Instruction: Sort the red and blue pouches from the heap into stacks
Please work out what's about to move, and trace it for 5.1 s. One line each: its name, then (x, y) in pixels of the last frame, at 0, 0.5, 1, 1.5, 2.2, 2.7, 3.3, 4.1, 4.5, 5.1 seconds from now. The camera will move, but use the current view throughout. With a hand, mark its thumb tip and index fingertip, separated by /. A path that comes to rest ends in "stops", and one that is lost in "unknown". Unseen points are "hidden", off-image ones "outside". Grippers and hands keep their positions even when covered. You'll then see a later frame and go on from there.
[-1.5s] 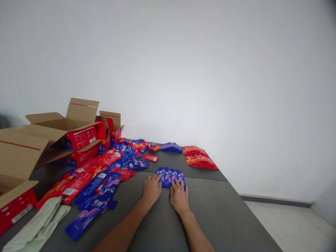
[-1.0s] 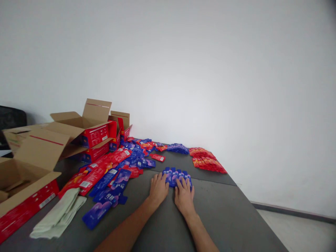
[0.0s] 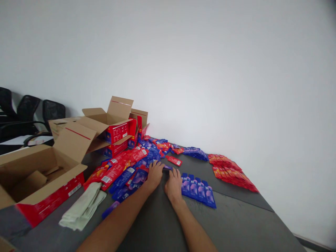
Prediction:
blue pouch: (165, 168) (166, 192) (171, 194) (172, 192) (170, 197) (167, 202) (173, 210) (179, 185) (180, 184) (182, 184)
blue pouch: hidden hidden (164, 199) (152, 195) stops
left hand: (161, 169)/(165, 166) (160, 187)/(164, 185) (159, 186)/(162, 183) (167, 180)/(166, 188) (170, 182)/(170, 182) unknown
right hand: (171, 181)/(170, 170) (174, 199)/(173, 187) (179, 200)/(176, 200) (177, 201)/(172, 198) (174, 206)/(174, 204) (172, 211)/(174, 216) (178, 202)/(180, 215) (195, 202)/(193, 189) stops

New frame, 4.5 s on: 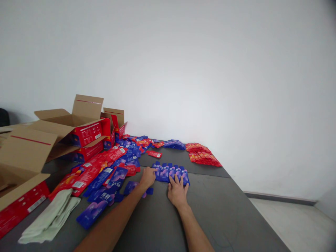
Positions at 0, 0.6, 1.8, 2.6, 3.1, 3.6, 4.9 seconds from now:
blue pouch: (134, 188) (134, 188) (142, 191) (150, 185) (159, 177) (174, 171) (182, 174)
left hand: (154, 173)/(159, 171) (157, 174)/(161, 172) (142, 187)/(146, 183) (149, 170)/(147, 177) (157, 178)/(153, 176) (173, 179)/(170, 172) (182, 183)/(180, 176)
right hand: (171, 185)/(170, 175) (170, 185)/(169, 176) (163, 186)/(159, 180) (155, 188)/(157, 196) (162, 185)/(164, 190) (180, 182)/(181, 172) (186, 184)/(186, 176)

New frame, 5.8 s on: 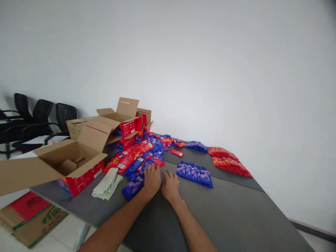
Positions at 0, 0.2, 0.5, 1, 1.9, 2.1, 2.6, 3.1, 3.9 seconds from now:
blue pouch: (146, 166) (146, 166) (151, 166) (159, 168) (187, 177) (186, 180) (187, 187) (185, 193) (187, 190)
left hand: (158, 173)/(159, 167) (151, 174)/(150, 167) (153, 177)/(154, 169) (158, 176)/(158, 166) (183, 172)/(183, 170) (182, 169)/(181, 172) (184, 169)/(183, 177) (188, 172)/(188, 176) (187, 178)/(186, 180)
right hand: (165, 182)/(164, 171) (158, 180)/(156, 172) (162, 183)/(160, 174) (176, 184)/(173, 176) (198, 178)/(194, 175) (194, 180)/(192, 180) (189, 178)/(190, 186) (188, 178)/(187, 184) (194, 177)/(193, 182)

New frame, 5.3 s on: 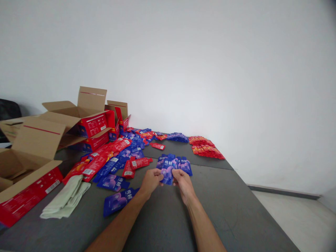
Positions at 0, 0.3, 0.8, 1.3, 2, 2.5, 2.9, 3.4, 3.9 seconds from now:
blue pouch: (167, 172) (170, 168) (177, 163) (180, 165) stops
blue pouch: (117, 202) (117, 202) (117, 202) (117, 202) (117, 202) (117, 202) (117, 202) (131, 197) (149, 182)
left hand: (166, 175)/(166, 176) (168, 178)/(167, 165) (176, 168)/(176, 160) (179, 168)/(181, 165) (178, 172)/(181, 165) (164, 180)/(165, 170) (147, 181)/(148, 173) (140, 187)/(141, 185) (153, 163)/(150, 164)
right hand: (173, 170)/(173, 175) (173, 171)/(173, 172) (188, 173)/(185, 165) (187, 173)/(185, 166) (185, 173)/(186, 165) (177, 174)/(176, 165) (158, 183)/(152, 179) (152, 185)/(147, 185) (153, 175)/(154, 181)

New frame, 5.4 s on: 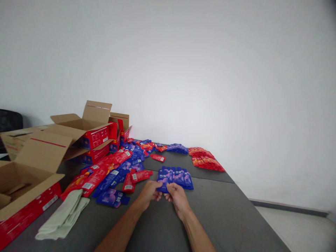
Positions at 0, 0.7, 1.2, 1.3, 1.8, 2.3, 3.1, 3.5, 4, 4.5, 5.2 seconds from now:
blue pouch: (164, 181) (159, 181) (162, 181) (162, 180) (161, 182) (159, 202) (158, 199) (163, 184) (161, 192) (161, 197) (167, 183)
left hand: (164, 182)/(163, 191) (154, 177)/(154, 185) (158, 180)/(156, 188) (158, 180)/(156, 189) (160, 180)/(157, 192) (164, 182)/(164, 184) (161, 179)/(160, 183) (155, 172)/(157, 183) (162, 184)/(160, 183) (163, 181)/(163, 185) (164, 190)/(162, 184)
right hand: (168, 183)/(167, 190) (164, 189)/(163, 181) (169, 189)/(164, 183) (169, 189)/(163, 183) (166, 189)/(162, 185) (166, 186)/(166, 188) (163, 187)/(163, 192) (167, 185)/(168, 191) (169, 184)/(167, 181) (166, 185)/(165, 192) (177, 182)/(174, 184)

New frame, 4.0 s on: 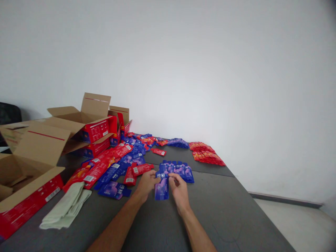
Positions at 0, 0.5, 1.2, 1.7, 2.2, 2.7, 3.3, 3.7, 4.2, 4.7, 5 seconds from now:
blue pouch: (162, 185) (162, 190) (168, 176) (174, 170) stops
blue pouch: (114, 190) (114, 190) (114, 190) (114, 190) (114, 190) (114, 190) (114, 190) (107, 188) (130, 194) (152, 180) (159, 176)
left hand: (164, 177)/(161, 177) (164, 174)/(165, 178) (165, 183)/(163, 178) (172, 172)/(172, 165) (171, 172)/(175, 170) (169, 174)/(174, 170) (142, 181)/(146, 178) (120, 192)/(124, 182) (127, 194)/(129, 194) (152, 175)/(151, 175) (158, 170)/(157, 170)
right hand: (170, 177)/(168, 174) (167, 179)/(166, 185) (178, 176)/(175, 177) (184, 180)/(182, 173) (184, 178)/(183, 172) (184, 178)/(182, 170) (148, 186)/(144, 180) (126, 195)/(121, 187) (141, 186)/(136, 183) (158, 182)/(157, 186) (161, 180)/(162, 185)

